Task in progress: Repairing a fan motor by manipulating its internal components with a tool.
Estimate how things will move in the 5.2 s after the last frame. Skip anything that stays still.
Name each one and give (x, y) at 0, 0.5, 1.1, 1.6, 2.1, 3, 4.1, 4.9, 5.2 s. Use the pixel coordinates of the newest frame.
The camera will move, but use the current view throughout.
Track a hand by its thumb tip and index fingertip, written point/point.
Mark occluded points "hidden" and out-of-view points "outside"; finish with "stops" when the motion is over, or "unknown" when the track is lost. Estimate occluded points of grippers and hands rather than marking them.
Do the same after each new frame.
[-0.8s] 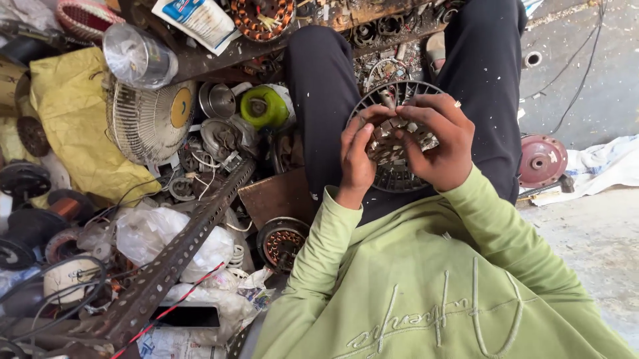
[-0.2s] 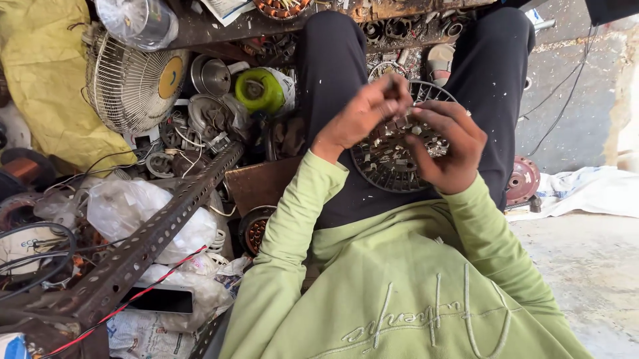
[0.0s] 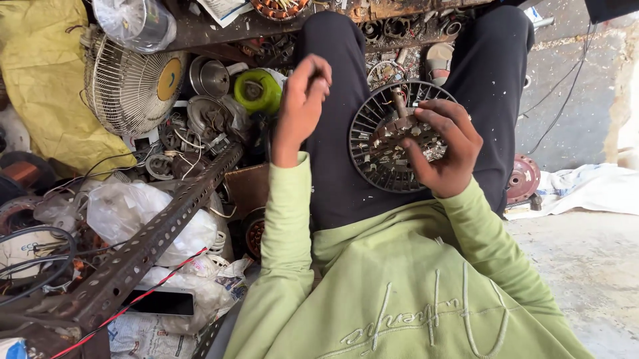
left hand: (328, 78)/(331, 77) (364, 102)/(372, 88) (343, 84)/(358, 71) (403, 106)/(416, 95) (408, 123)/(421, 109) (397, 106)/(409, 104) (411, 117)/(423, 97) (381, 79)/(390, 57) (395, 112)/(413, 96)
right hand: (407, 138)/(418, 111) (405, 130)/(413, 114) (425, 139)/(430, 115) (422, 132)/(437, 113) (421, 135)/(437, 116) (423, 135)/(442, 114) (425, 130)/(432, 109) (431, 121)/(442, 106) (426, 127)/(438, 112)

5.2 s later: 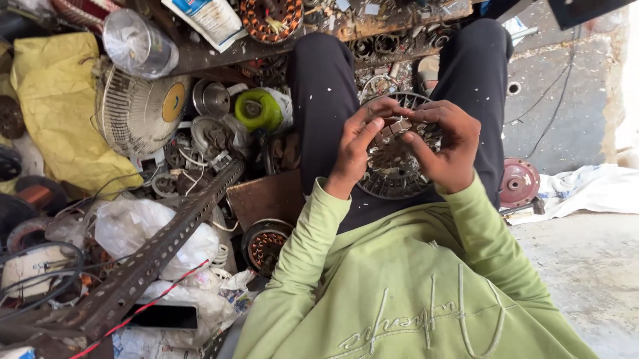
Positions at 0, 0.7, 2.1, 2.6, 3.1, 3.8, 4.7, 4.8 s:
left hand: (381, 119)/(397, 103) (397, 125)/(412, 101) (396, 128)/(398, 112) (381, 128)/(392, 118) (387, 124)/(397, 108) (292, 104)/(297, 86) (371, 106)/(375, 91) (383, 122)/(383, 97)
right hand: (410, 131)/(420, 116) (398, 137)/(407, 124) (392, 143)/(403, 127) (422, 135)/(424, 116) (395, 136)/(414, 117) (407, 138)/(425, 111) (402, 139)/(416, 113) (403, 137)/(418, 112)

